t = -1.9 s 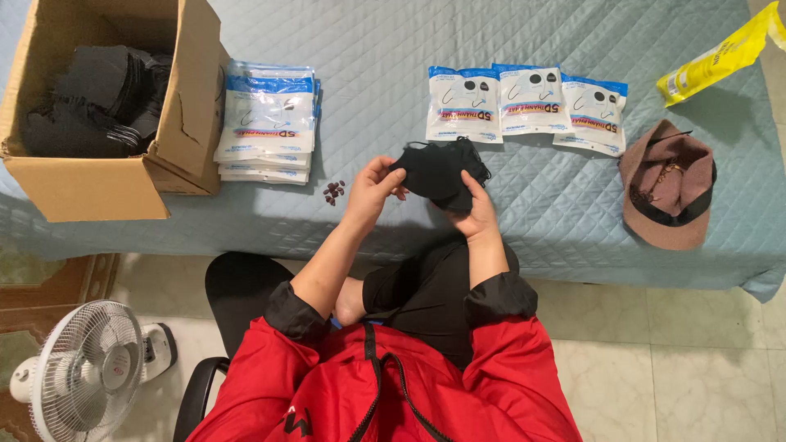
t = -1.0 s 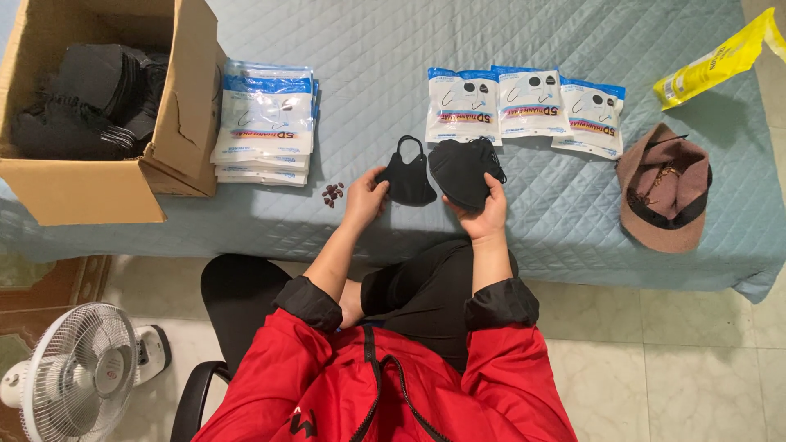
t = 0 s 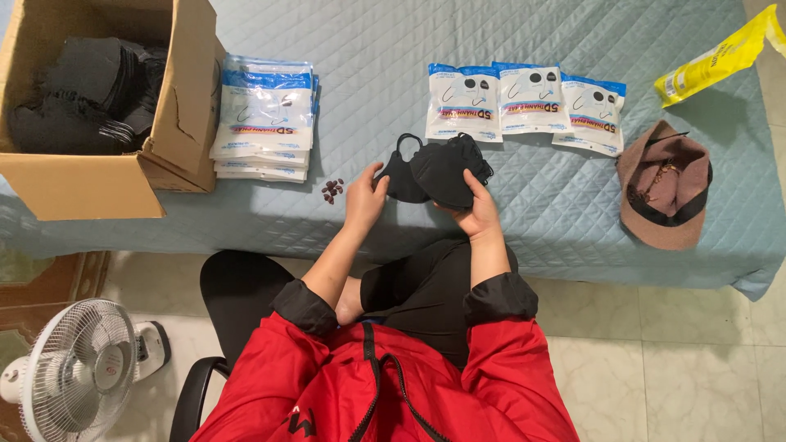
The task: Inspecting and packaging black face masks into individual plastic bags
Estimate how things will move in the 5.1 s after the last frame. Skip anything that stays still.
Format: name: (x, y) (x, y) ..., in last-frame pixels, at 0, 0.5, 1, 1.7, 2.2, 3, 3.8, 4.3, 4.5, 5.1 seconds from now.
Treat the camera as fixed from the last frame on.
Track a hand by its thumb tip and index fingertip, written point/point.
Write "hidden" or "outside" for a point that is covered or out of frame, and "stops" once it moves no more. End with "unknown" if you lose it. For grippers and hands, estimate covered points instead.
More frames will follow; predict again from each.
bunch of black face masks: (447, 172) (441, 174) (452, 173) (483, 162) (472, 164) (470, 165) (464, 165) (449, 168) (443, 171) (471, 169)
black face mask: hidden hidden (430, 174) (404, 164) (404, 174) (405, 175) (405, 175) (397, 177) (397, 177) hidden
left hand: (387, 179)/(381, 165) (409, 183)/(401, 164) (404, 175)/(402, 171) (376, 168)/(373, 163) (376, 178)/(379, 168) (378, 181)/(382, 173) (377, 180)/(379, 170) (374, 175)/(377, 163) (394, 170)/(393, 159) (400, 177)/(401, 173)
right hand: (464, 166)/(449, 171) (451, 172)/(443, 172) (457, 168)/(449, 170) (494, 167)/(491, 170) (484, 167)/(482, 171) (481, 168)/(479, 170) (474, 169)/(474, 168) (460, 173)/(463, 167) (451, 176)/(454, 170) (458, 176)/(461, 172)

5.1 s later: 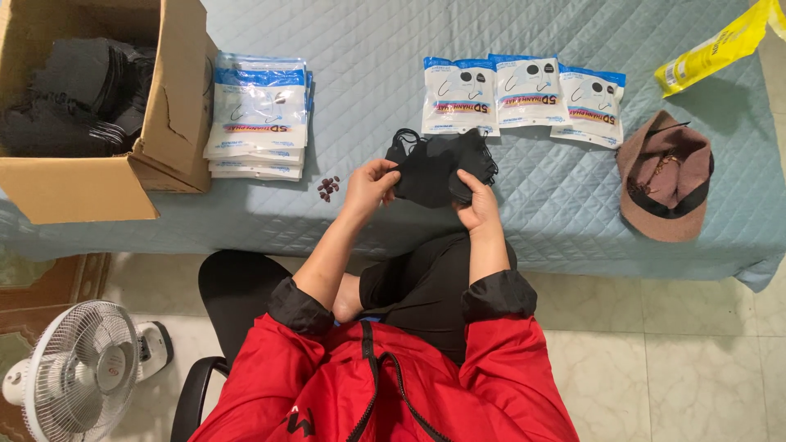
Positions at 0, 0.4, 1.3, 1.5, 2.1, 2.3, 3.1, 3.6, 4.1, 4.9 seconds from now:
bunch of black face masks: (469, 165) (477, 161) (467, 161) (466, 162) (468, 162) (463, 164) (434, 160) (424, 170) (425, 170) (469, 157)
black face mask: (425, 174) (402, 170) (403, 172) (404, 173) (402, 173) (403, 172) (388, 154) (384, 147) (384, 147) hidden
left hand: (397, 174)/(398, 169) (377, 170)/(377, 160) (381, 176)/(379, 167) (383, 177)/(380, 166) (379, 178)/(374, 165) (395, 196)/(395, 171) (395, 182)/(392, 166) (394, 173)/(385, 156) (391, 174)/(388, 162) (365, 159)/(366, 155)
right hand: (456, 171)/(459, 167) (475, 163)/(470, 166) (465, 164)/(461, 164) (463, 164)/(460, 164) (466, 164)/(460, 164) (461, 165)/(458, 166) (436, 164)/(435, 161) (431, 171)/(424, 169) (431, 171)/(426, 168) (477, 152)/(465, 156)

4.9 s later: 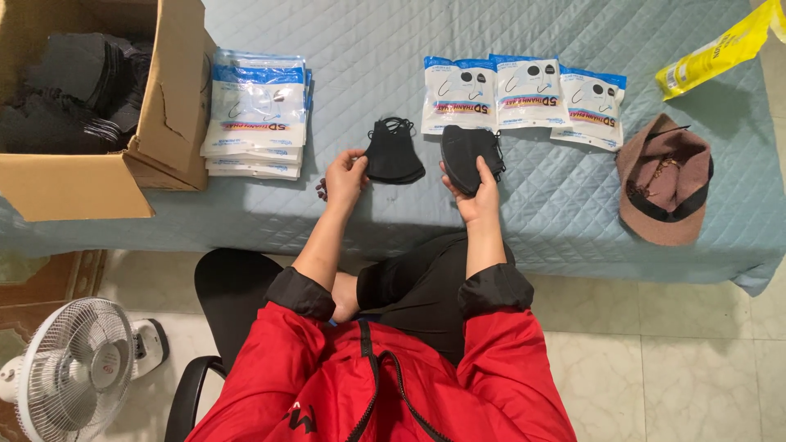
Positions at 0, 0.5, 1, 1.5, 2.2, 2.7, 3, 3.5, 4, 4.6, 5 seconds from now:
bunch of black face masks: (469, 157) (454, 159) (439, 162) (430, 167) (427, 169) (432, 172) (457, 163) (462, 157) (454, 159) (442, 161) (433, 164)
black face mask: hidden hidden hidden hidden hidden (419, 169) (416, 156) (394, 155) (394, 157) (391, 158) (385, 148)
left hand: (365, 157)/(366, 153) (366, 162)/(365, 153) (368, 162)/(366, 153) (366, 161)/(367, 151) (396, 172)/(386, 153) (394, 172)/(393, 169) (387, 159)/(387, 154) (367, 160)/(366, 151) stops
right hand: (477, 152)/(465, 156) (469, 151)/(450, 156) (462, 152)/(438, 159) (449, 158)/(433, 161) (439, 165)/(431, 164) (441, 163)/(433, 161) (454, 158)/(449, 160) (472, 152)/(460, 156) (464, 153)/(453, 155) (463, 156)/(445, 159) (451, 159)/(438, 161)

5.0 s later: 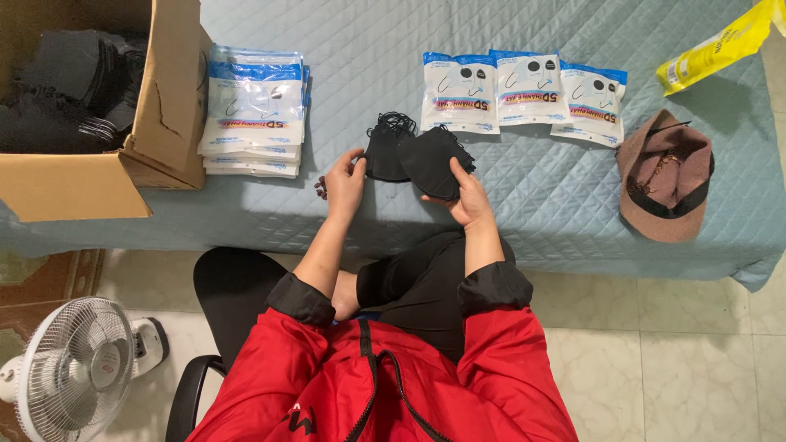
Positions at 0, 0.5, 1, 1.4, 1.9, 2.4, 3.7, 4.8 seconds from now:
bunch of black face masks: (432, 162) (430, 166) (436, 169) (457, 158) (458, 153) (450, 157) (442, 159) (429, 169)
black face mask: hidden hidden (421, 167) (411, 147) (391, 153) (392, 155) (389, 155) (384, 144)
left hand: (361, 161)/(361, 151) (396, 166)/(387, 144) (392, 170)/(393, 165) (381, 149)/(382, 145) (363, 158)/(364, 149) (365, 160)/(365, 150) (364, 160)/(364, 151) (397, 170)/(397, 161)
right hand: (451, 157)/(438, 159) (440, 165)/(432, 162) (443, 162)/(435, 159) (460, 152)/(452, 155) (471, 148)/(460, 153) (466, 150)/(456, 154) (468, 150)/(449, 156) (442, 162)/(434, 159)

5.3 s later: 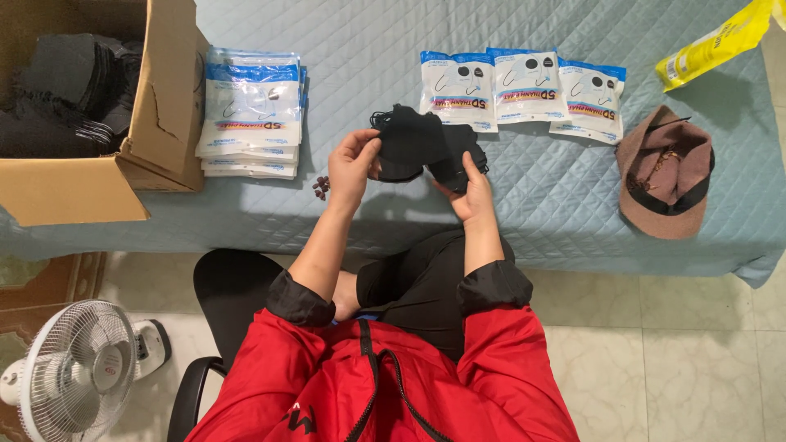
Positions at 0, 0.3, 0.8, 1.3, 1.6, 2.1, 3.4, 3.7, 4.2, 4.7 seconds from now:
bunch of black face masks: (456, 157) (461, 152) (453, 154) (450, 155) (449, 157) (447, 157) (437, 160) (431, 163) (427, 168) (447, 165)
black face mask: (409, 139) (391, 153) (387, 153) (386, 153) (386, 155) (388, 155) (380, 148) stops
left hand: (377, 143)/(378, 135) (362, 155)/(362, 151) (363, 159)/(363, 153) (364, 160)/(364, 153) (364, 160)/(364, 154) (363, 159)/(362, 153) (362, 159)/(358, 149) (364, 157)/(364, 148) (402, 169)/(389, 146) (387, 158)/(386, 155)
right hand: (465, 149)/(457, 153) (472, 149)/(462, 152) (464, 147)/(456, 151) (463, 148)/(453, 153) (462, 150)/(454, 154) (460, 150)/(451, 155) (458, 152)/(443, 157) (447, 155)/(437, 158) (435, 163)/(429, 161) (447, 157)/(442, 158)

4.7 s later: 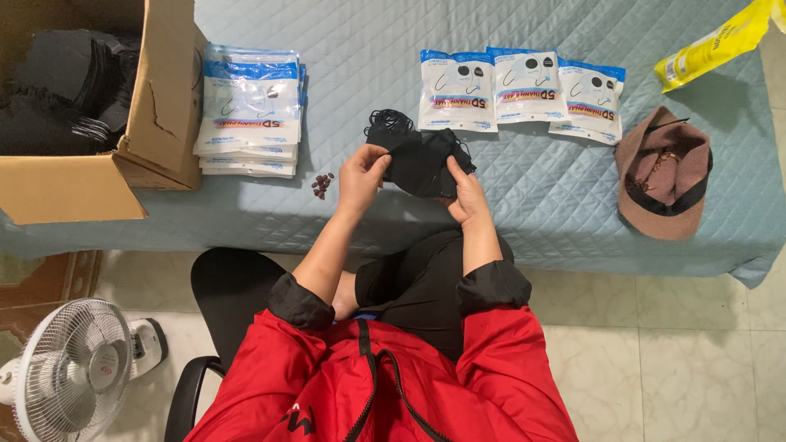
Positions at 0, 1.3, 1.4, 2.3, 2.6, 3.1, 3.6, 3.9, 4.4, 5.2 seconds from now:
bunch of black face masks: (447, 165) (432, 163) (428, 166) (432, 162) (428, 163) (425, 165) (447, 163) (456, 155) (455, 155) (442, 157)
black face mask: (415, 163) (383, 154) (381, 154) (380, 147) (380, 147) (380, 147) (380, 147) hidden hidden hidden
black face mask: hidden hidden hidden hidden hidden hidden (420, 166) (402, 135) (390, 152) (390, 154)
left hand: (387, 157)/(386, 154) (363, 156)/(366, 148) (363, 156)/(365, 148) (355, 158)/(353, 148) (373, 158)/(373, 144) (398, 169)/(387, 150) (389, 169)/(390, 162) (370, 144)/(371, 137) (361, 158)/(361, 148) (363, 159)/(361, 149)
right hand: (447, 156)/(442, 157) (446, 157)/(438, 160) (441, 159)/(434, 163) (455, 151)/(436, 158) (446, 154)/(431, 161) (437, 161)/(429, 165) (454, 151)/(444, 156) (469, 147)/(454, 153) (466, 148)/(452, 155) (445, 161)/(442, 160)

